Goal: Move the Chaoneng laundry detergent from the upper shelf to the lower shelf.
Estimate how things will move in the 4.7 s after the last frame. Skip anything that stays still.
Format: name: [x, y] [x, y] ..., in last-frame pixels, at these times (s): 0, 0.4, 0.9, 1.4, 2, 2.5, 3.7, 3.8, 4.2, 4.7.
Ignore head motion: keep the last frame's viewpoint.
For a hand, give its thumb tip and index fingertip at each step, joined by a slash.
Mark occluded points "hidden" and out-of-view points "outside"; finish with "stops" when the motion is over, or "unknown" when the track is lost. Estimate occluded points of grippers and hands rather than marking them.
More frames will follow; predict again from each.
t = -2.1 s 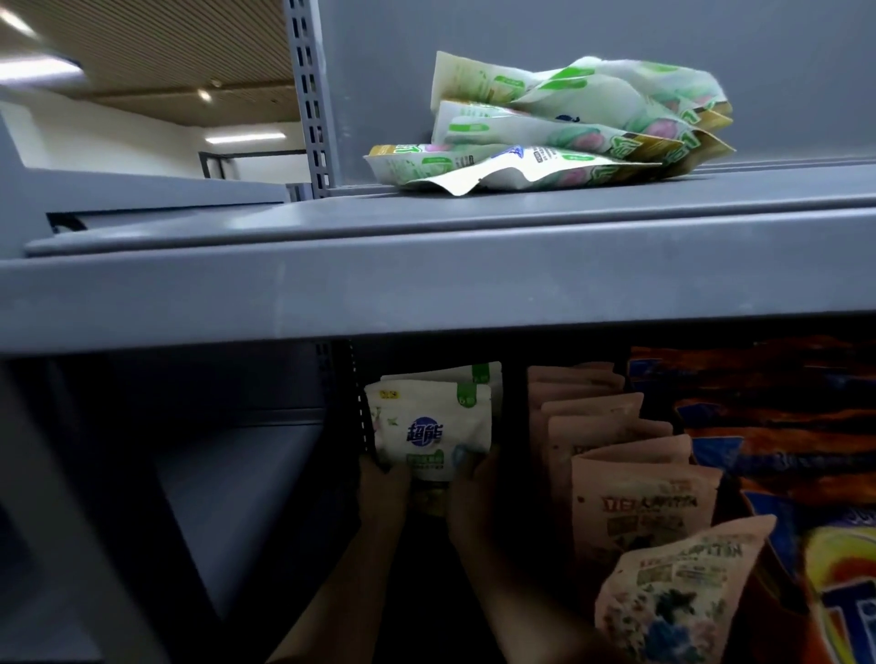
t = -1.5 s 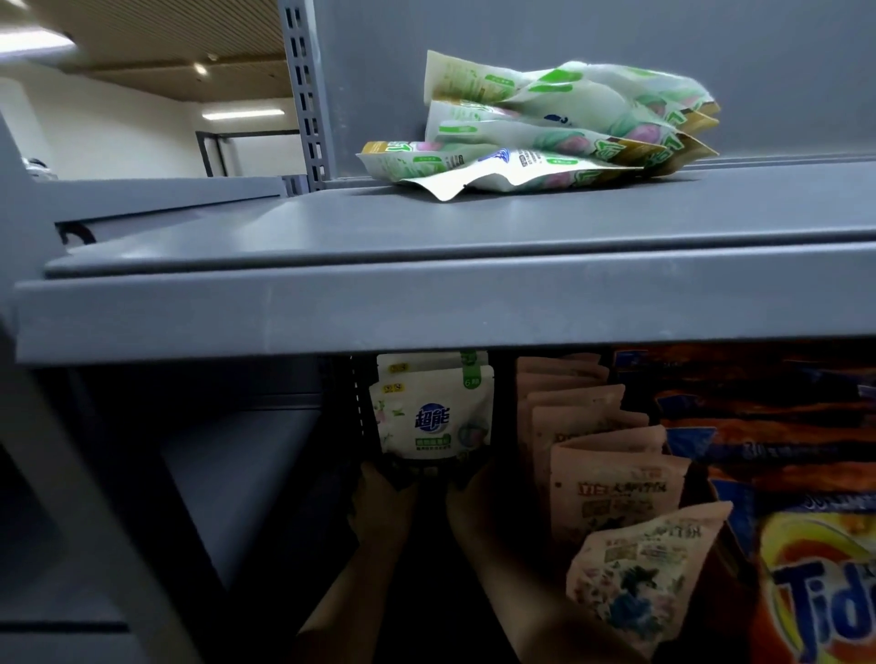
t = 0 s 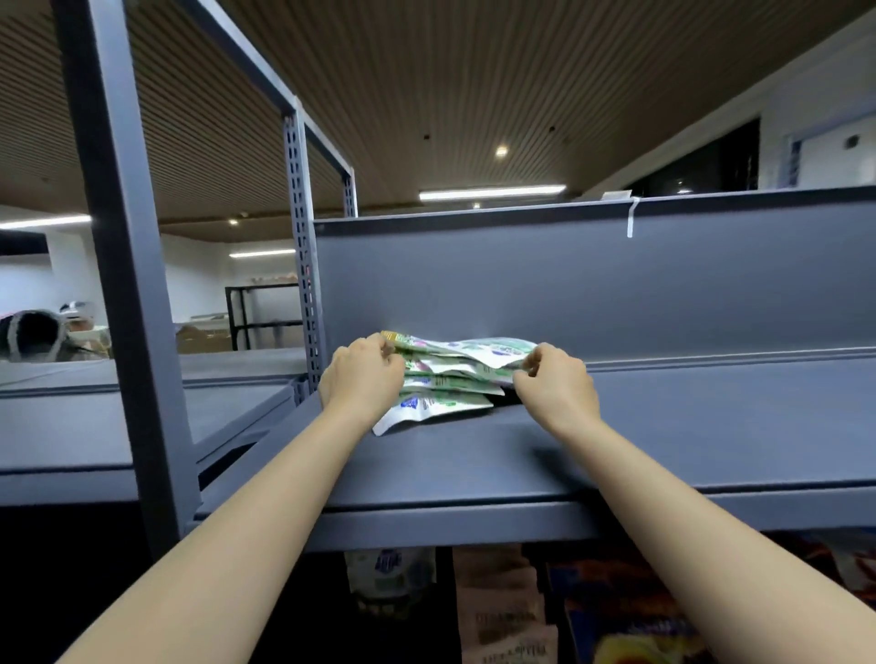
white and green Chaoneng detergent pouch: [468, 350] [480, 350] [545, 313] [572, 336] [563, 357] [556, 369] outside [385, 660] [391, 623] [397, 593]
white and green Chaoneng detergent pouch: [452, 367] [452, 367] [469, 361] [479, 376] [448, 413] [397, 396] [366, 602] [374, 594] [394, 559] [399, 538]
left hand: [386, 353]/[393, 347] [397, 351]/[410, 339] [408, 344]/[415, 348] [484, 399]/[477, 395] [406, 404]/[388, 396] [345, 408]/[332, 401] [318, 639]/[329, 639] [320, 617]/[334, 620] [351, 575]/[366, 580] [359, 627]/[334, 620]
right hand: [531, 374]/[522, 371] [518, 353]/[501, 349] [580, 284]/[571, 295] [625, 306]/[614, 314] [608, 370]/[587, 379] [639, 364]/[599, 385] outside outside [421, 636]/[426, 621] [418, 607]/[429, 599]

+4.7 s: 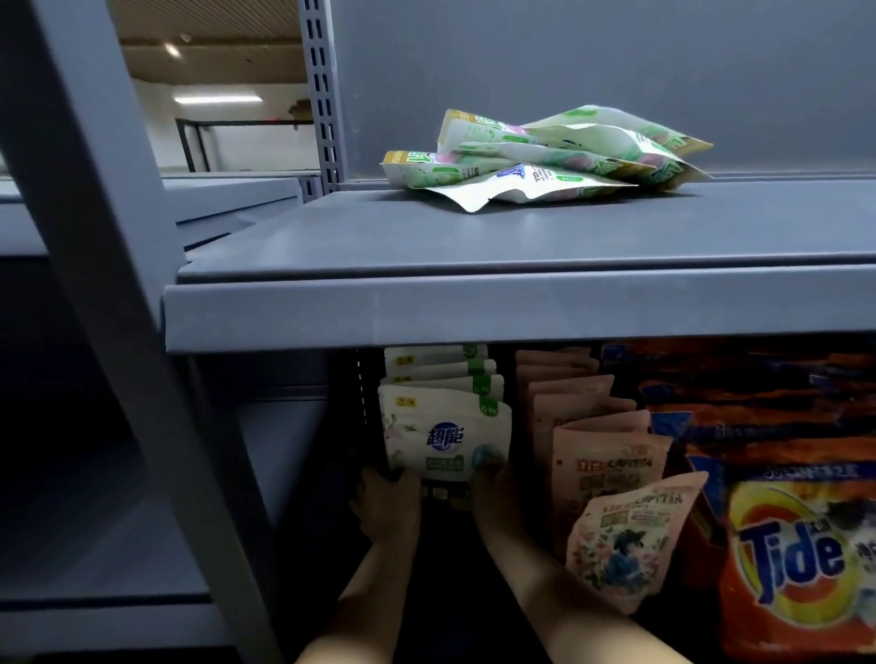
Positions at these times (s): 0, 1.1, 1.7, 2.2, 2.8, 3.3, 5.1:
white and green Chaoneng detergent pouch: [445, 444] [454, 451] [450, 416] stops
white and green Chaoneng detergent pouch: [619, 127] [619, 127] [619, 127] [600, 126] [612, 91] outside outside
white and green Chaoneng detergent pouch: [619, 151] [619, 151] [619, 151] [588, 156] [611, 142] [785, 112] [494, 531]
left hand: [407, 478]/[373, 470] [438, 509]/[385, 495] [664, 121]/[649, 163] [574, 116]/[563, 98] [605, 73]/[606, 87] outside [379, 559]/[437, 620]
right hand: [477, 458]/[484, 450] [501, 513]/[522, 464] outside [729, 106]/[695, 106] [731, 51]/[705, 81] outside outside

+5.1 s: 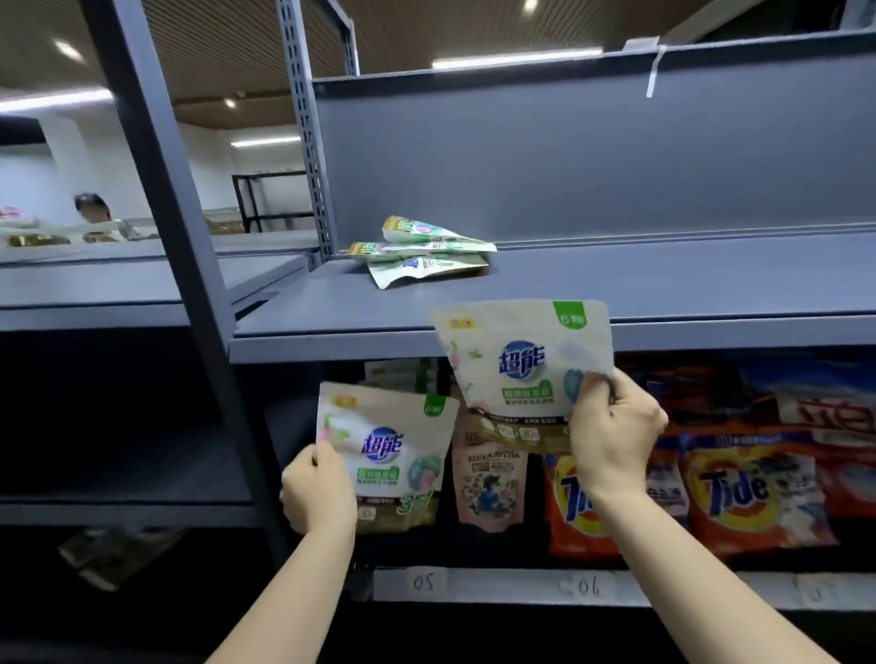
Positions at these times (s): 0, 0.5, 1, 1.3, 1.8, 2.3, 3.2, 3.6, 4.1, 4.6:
white and green Chaoneng detergent pouch: [523, 372] [417, 473] [392, 473] [387, 467] [398, 463] [400, 464] [391, 457] stops
white and green Chaoneng detergent pouch: [383, 456] [380, 428] [395, 427] [397, 421] [398, 421] [404, 434] [394, 425] hidden hidden hidden
white and green Chaoneng detergent pouch: [452, 248] [452, 248] [452, 248] [452, 248] [452, 248] [452, 248] [452, 248] [452, 248] [433, 248] [455, 263]
left hand: [313, 453]/[333, 475] [350, 448]/[363, 450] [344, 446]/[366, 441] [336, 461]/[332, 468] [383, 501]/[372, 476] [379, 495]/[363, 466] [365, 481]/[355, 475] [363, 407]/[362, 407] [378, 261]/[375, 249] [415, 256]/[427, 241]
right hand: [600, 372]/[583, 400] [469, 463]/[466, 486] [434, 485]/[421, 491] [422, 463]/[410, 460] [413, 498]/[428, 465] [428, 491]/[424, 483] [409, 479]/[432, 463] [409, 435]/[413, 421] [467, 257]/[461, 267] [478, 245]/[474, 237]

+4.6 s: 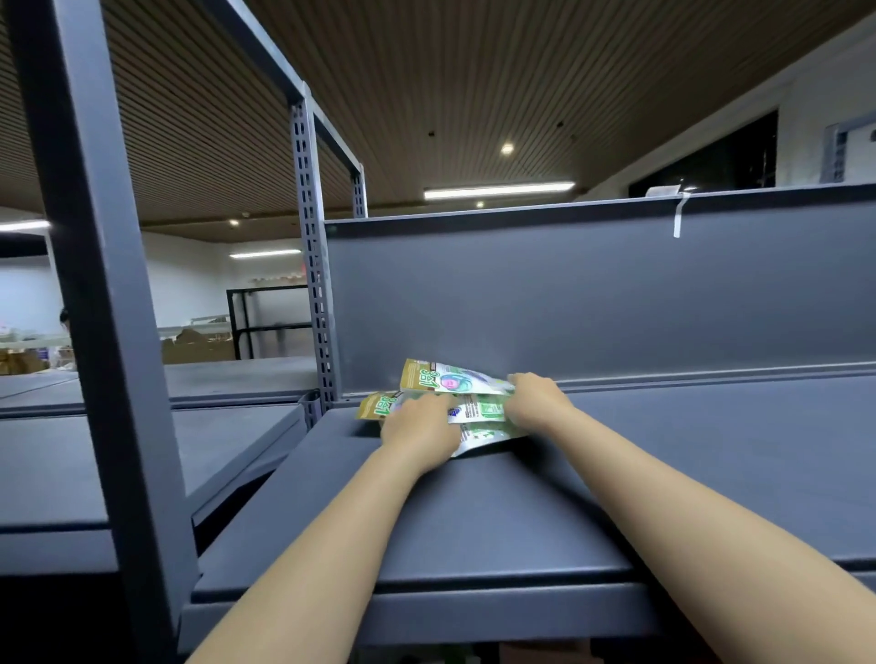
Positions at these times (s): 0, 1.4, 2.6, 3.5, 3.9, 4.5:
white and green Chaoneng detergent pouch: [479, 408] [600, 452] [628, 376] [619, 405] [583, 406] [616, 399]
white and green Chaoneng detergent pouch: [452, 379] [535, 432] [490, 402] [472, 411] [472, 411] [431, 419]
left hand: [446, 422]/[456, 398] [548, 390]/[505, 297] [485, 386]/[480, 390] [410, 444]/[420, 489] [442, 438]/[454, 443] [358, 463]/[389, 524]
right hand: [519, 401]/[508, 386] [539, 337]/[529, 323] [688, 363]/[707, 363] [664, 432]/[652, 369] [570, 462]/[637, 381] [700, 429]/[693, 426]

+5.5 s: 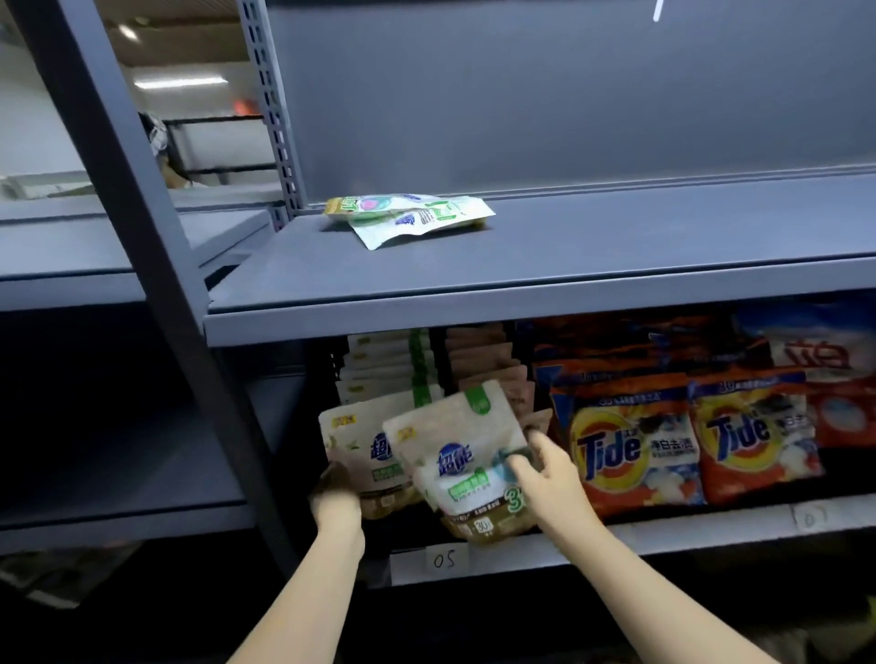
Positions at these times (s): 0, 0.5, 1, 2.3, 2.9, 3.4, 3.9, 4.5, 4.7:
white and green Chaoneng detergent pouch: [458, 463] [407, 474] [395, 464] [396, 454] [400, 442] stops
white and green Chaoneng detergent pouch: [372, 449] [383, 418] [393, 407] [391, 408] hidden hidden hidden hidden hidden
white and green Chaoneng detergent pouch: [387, 205] [387, 205] [387, 205] [387, 205] [387, 205] [390, 195] [396, 195] [385, 181] [376, 133]
white and green Chaoneng detergent pouch: [422, 220] [422, 220] [422, 220] [422, 220] [422, 220] [411, 228] [424, 232] [426, 195] [463, 158]
left hand: [338, 463]/[356, 461] [348, 442]/[359, 446] [380, 494]/[361, 475] [388, 489]/[360, 487] [399, 353]/[389, 381] [351, 221]/[344, 197] [383, 222]/[396, 195] [348, 194]/[358, 191] [349, 164]/[357, 164]
right hand: [509, 453]/[501, 455] [441, 472]/[440, 453] [422, 479]/[423, 456] [444, 513]/[449, 486] [446, 381]/[450, 392] [451, 225]/[444, 219] [440, 216]/[409, 209] [437, 166]/[433, 174] [503, 99]/[494, 108]

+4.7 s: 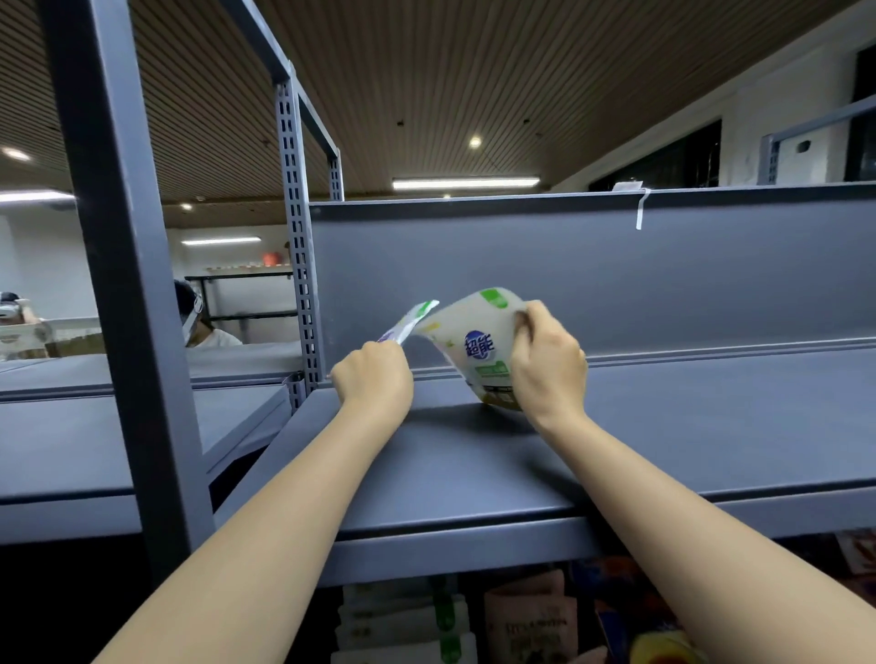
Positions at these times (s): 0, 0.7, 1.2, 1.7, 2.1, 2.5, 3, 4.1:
white and green Chaoneng detergent pouch: [402, 330] [395, 368] [399, 370] [406, 502] outside outside outside [405, 663]
white and green Chaoneng detergent pouch: [483, 348] [489, 364] [514, 359] [606, 406] [565, 550] outside outside outside
left hand: [376, 361]/[382, 357] [363, 358]/[339, 341] [350, 395]/[353, 389] [325, 542]/[362, 603] outside outside outside outside
right hand: [527, 315]/[518, 320] [515, 342]/[514, 339] [552, 351]/[542, 385] [753, 418]/[731, 483] [673, 587]/[655, 636] outside outside outside

